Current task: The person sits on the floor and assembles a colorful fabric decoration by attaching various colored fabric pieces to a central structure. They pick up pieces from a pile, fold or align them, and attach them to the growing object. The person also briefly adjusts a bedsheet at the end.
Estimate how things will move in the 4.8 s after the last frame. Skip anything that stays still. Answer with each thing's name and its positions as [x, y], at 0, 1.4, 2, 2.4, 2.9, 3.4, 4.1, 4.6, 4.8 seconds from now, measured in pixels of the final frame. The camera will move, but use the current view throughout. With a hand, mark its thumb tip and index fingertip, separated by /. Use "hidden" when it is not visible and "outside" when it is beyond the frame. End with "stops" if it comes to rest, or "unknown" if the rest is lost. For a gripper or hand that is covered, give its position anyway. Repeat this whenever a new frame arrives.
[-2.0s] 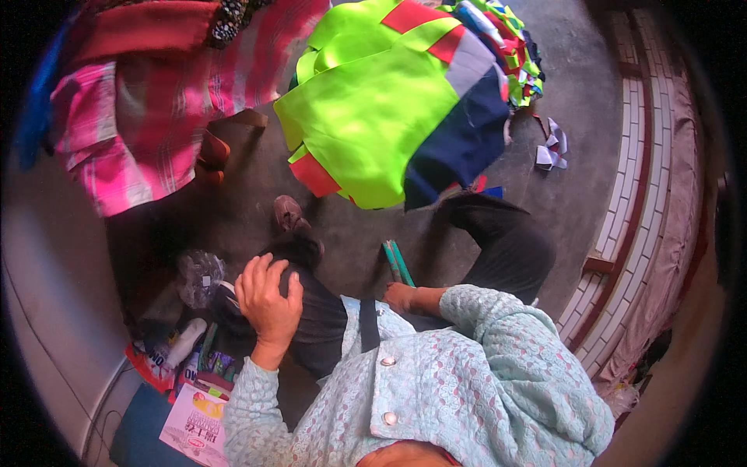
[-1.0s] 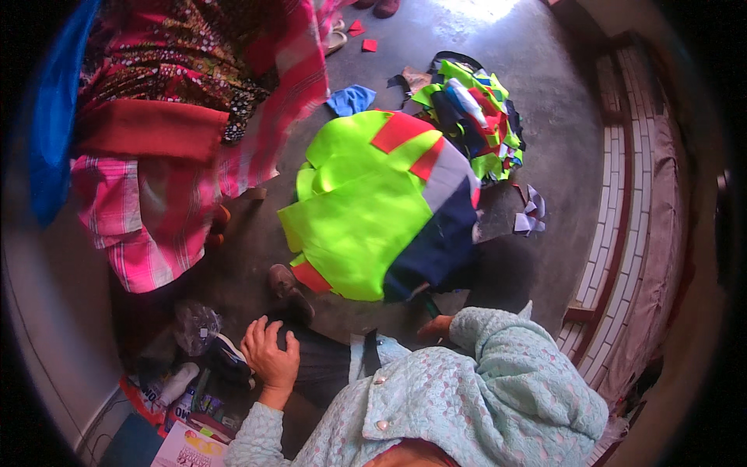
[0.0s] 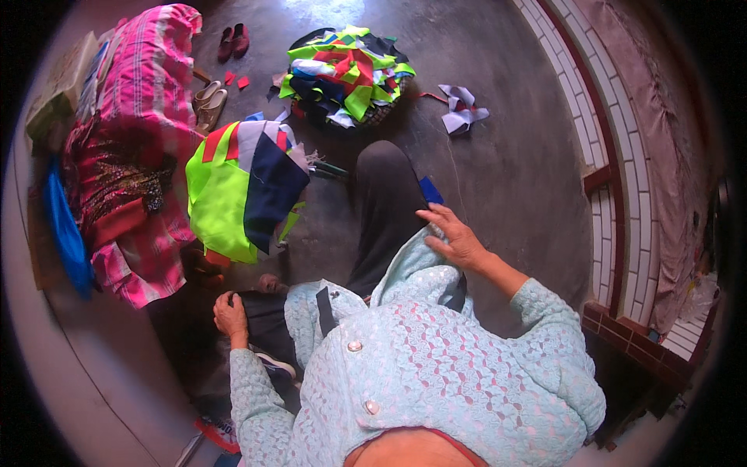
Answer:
basket of colorful fabric scraps: [347, 75] [347, 75] [347, 75] [347, 75] [342, 81] [344, 82] [348, 86] [347, 98] [346, 108]
royal blue fabric piece: [430, 190] [423, 199] [434, 199] [389, 174] [352, 93] stops
small red fabric piece: [400, 189] [400, 189] [402, 191] [393, 156] [375, 94] hidden hidden hidden hidden
left hand: [235, 296]/[230, 293] [264, 173]/[246, 153] [268, 175]/[246, 156] stops
right hand: [428, 243]/[424, 213] [420, 208]/[426, 200] [407, 200]/[415, 194] [403, 158]/[408, 159] [383, 106]/[398, 105] [377, 122]/[388, 119] [385, 123]/[389, 125] [369, 149]/[374, 150] [369, 162]/[375, 161]

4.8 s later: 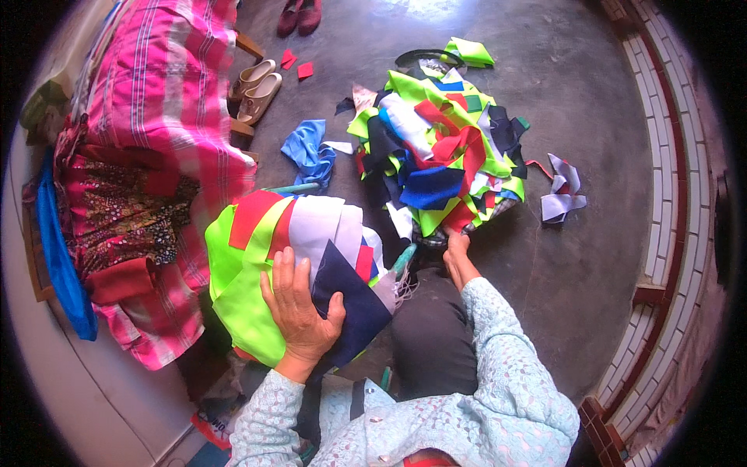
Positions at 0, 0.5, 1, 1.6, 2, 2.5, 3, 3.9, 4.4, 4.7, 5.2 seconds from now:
basket of colorful fabric scraps: [438, 154] [442, 165] [437, 174] stops
royal blue fabric piece: [431, 187] [431, 187] [426, 209] [473, 178] [343, 365] [288, 293] [287, 258] [312, 256] stops
white fabric piece: [406, 126] [406, 126] [406, 126] [406, 126] [406, 126] [406, 126] [406, 126] [406, 126] [434, 150] [483, 196] [411, 321]
right hand: [444, 224]/[450, 222] [459, 248]/[458, 255] [441, 201]/[446, 184] [501, 156]/[493, 150] [392, 279]/[386, 243] [326, 244]/[314, 210] [318, 243]/[319, 202] [431, 160]/[443, 152] [461, 146]/[460, 150] [519, 205]/[512, 200] [465, 342]/[446, 312]

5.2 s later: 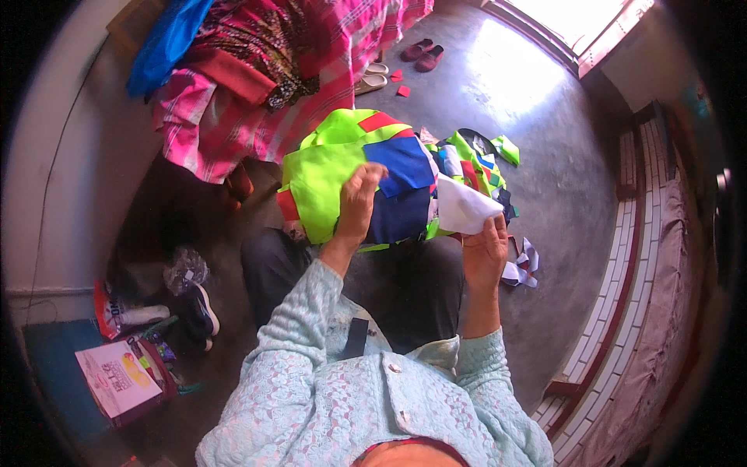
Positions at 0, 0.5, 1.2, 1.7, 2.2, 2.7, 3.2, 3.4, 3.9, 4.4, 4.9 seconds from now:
white fabric piece: [465, 207] [353, 198] [342, 203] [324, 196] stops
gray fabric piece: [451, 161] [451, 161] [451, 161] [451, 161] [451, 161] [450, 162] [499, 173] [488, 180] [385, 77] [362, 134] [368, 136]
left hand: [380, 172]/[389, 172] [339, 211]/[333, 192] [314, 194]/[303, 175] [387, 195]/[381, 164] [383, 201]/[377, 167] unknown
right hand: [493, 221]/[488, 203] [376, 221]/[375, 226] [392, 228]/[397, 236] [490, 241]/[487, 242] [458, 197]/[463, 193] [452, 181]/[450, 171] [507, 171]/[503, 169] [508, 171]/[495, 166] [390, 110]/[394, 103] [372, 150]/[374, 127] [377, 151]/[377, 126]

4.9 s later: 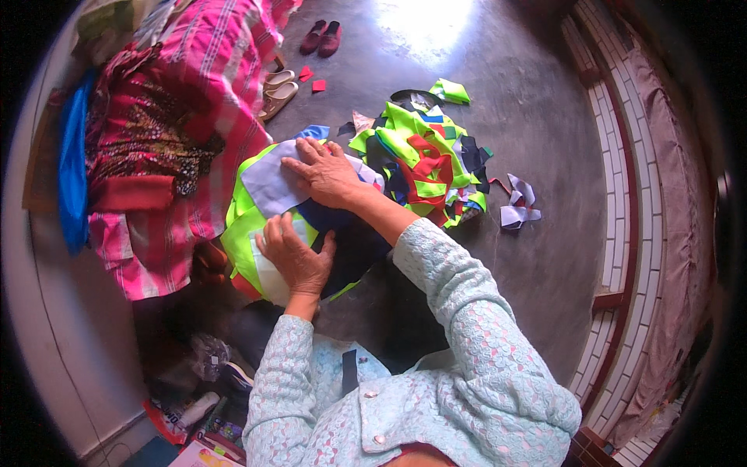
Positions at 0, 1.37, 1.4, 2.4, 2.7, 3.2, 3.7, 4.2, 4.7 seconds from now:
neon green fabric piece: [411, 126] [451, 107] [456, 106] [277, 213] [276, 214] [264, 215] [258, 209] stops
left hand: [328, 232]/[287, 214] [331, 234]/[300, 205] [331, 233]/[300, 204] [338, 226]/[302, 199] [340, 223]/[309, 200] [316, 260]/[291, 244] [286, 266]/[275, 262] [280, 214]/[262, 193] [280, 222]/[261, 200]
right hand: [301, 184]/[286, 158] [471, 102]/[471, 102] [477, 98]/[477, 99] [281, 180]/[277, 163] [280, 191]/[271, 168] [286, 176]/[277, 129] [277, 233]/[265, 200] [311, 198]/[297, 182] [417, 150]/[419, 148]

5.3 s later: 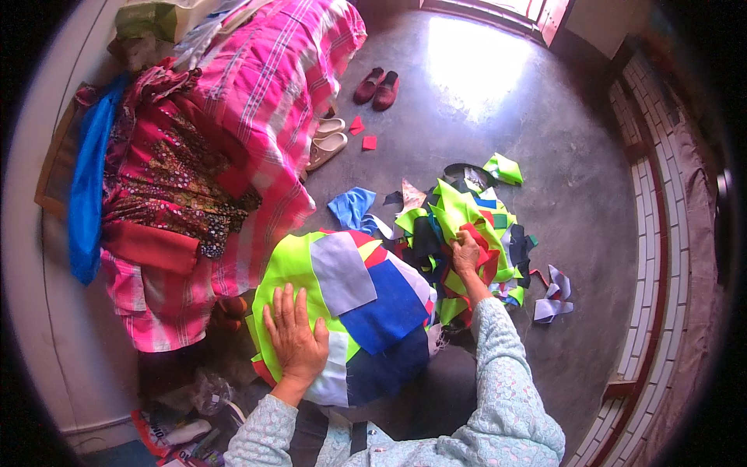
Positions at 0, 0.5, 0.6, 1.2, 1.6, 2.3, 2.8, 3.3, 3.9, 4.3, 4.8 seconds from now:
neon green fabric piece: [455, 216] [482, 245] [497, 258] [478, 347] [345, 288] [291, 286] [361, 279] [343, 284] [350, 284] [357, 292] [357, 292]
left hand: [320, 322]/[301, 293] [325, 310]/[304, 284] [326, 308]/[304, 282] [327, 301]/[305, 277] [338, 300]/[315, 275] [332, 300]/[305, 276] [328, 301]/[306, 273] [328, 301]/[306, 273] [330, 307]/[318, 280] [326, 307]/[315, 280] [323, 311]/[313, 282]
right hand: [452, 240]/[457, 235] [505, 249]/[505, 248] [522, 251]/[518, 252] [587, 295]/[582, 249] [382, 259]/[379, 252] [328, 267]/[301, 208] [393, 269]/[381, 214] [355, 306]/[350, 262] [344, 313]/[343, 270] [501, 248]/[501, 235] [473, 289]/[480, 275]

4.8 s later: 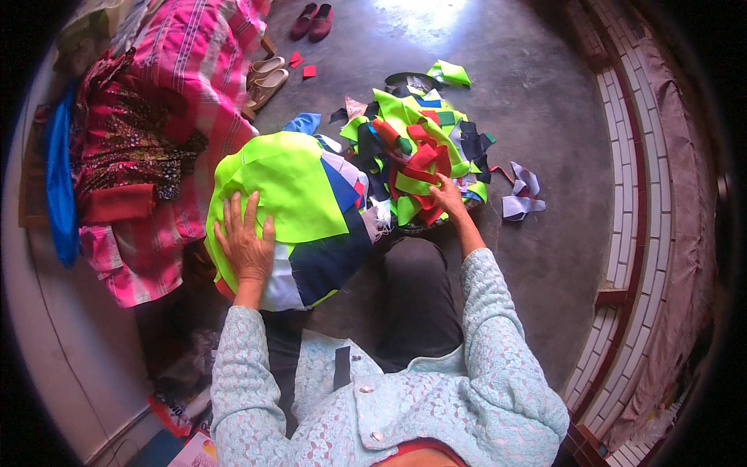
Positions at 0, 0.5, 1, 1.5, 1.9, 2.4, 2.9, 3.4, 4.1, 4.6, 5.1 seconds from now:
small neon green fabric piece: hidden hidden hidden hidden hidden hidden [436, 194] [432, 188] [448, 163] [374, 247] [370, 238]
bunch of green, dark and red scraps: hidden [390, 131] [392, 133] [390, 132] [394, 134] [416, 96] [410, 132] [410, 132] [410, 132] hidden hidden
left hand: [269, 220]/[255, 195] [271, 225]/[256, 200] [275, 230]/[257, 204] [274, 227]/[256, 201] [276, 227]/[259, 200] [271, 223]/[255, 198] [268, 223]/[253, 198] [267, 225]/[252, 199] [272, 224]/[256, 199] [287, 203]/[266, 181] [276, 235]/[255, 216]
right hand: [430, 189]/[436, 175] [394, 172]/[385, 155] [383, 169]/[381, 161] [384, 177]/[377, 165] [373, 163]/[381, 155] [464, 126]/[450, 110] [453, 196]/[459, 190] [440, 193]/[447, 171] [459, 169]/[464, 165] [397, 239]/[390, 226] [393, 227]/[385, 214]

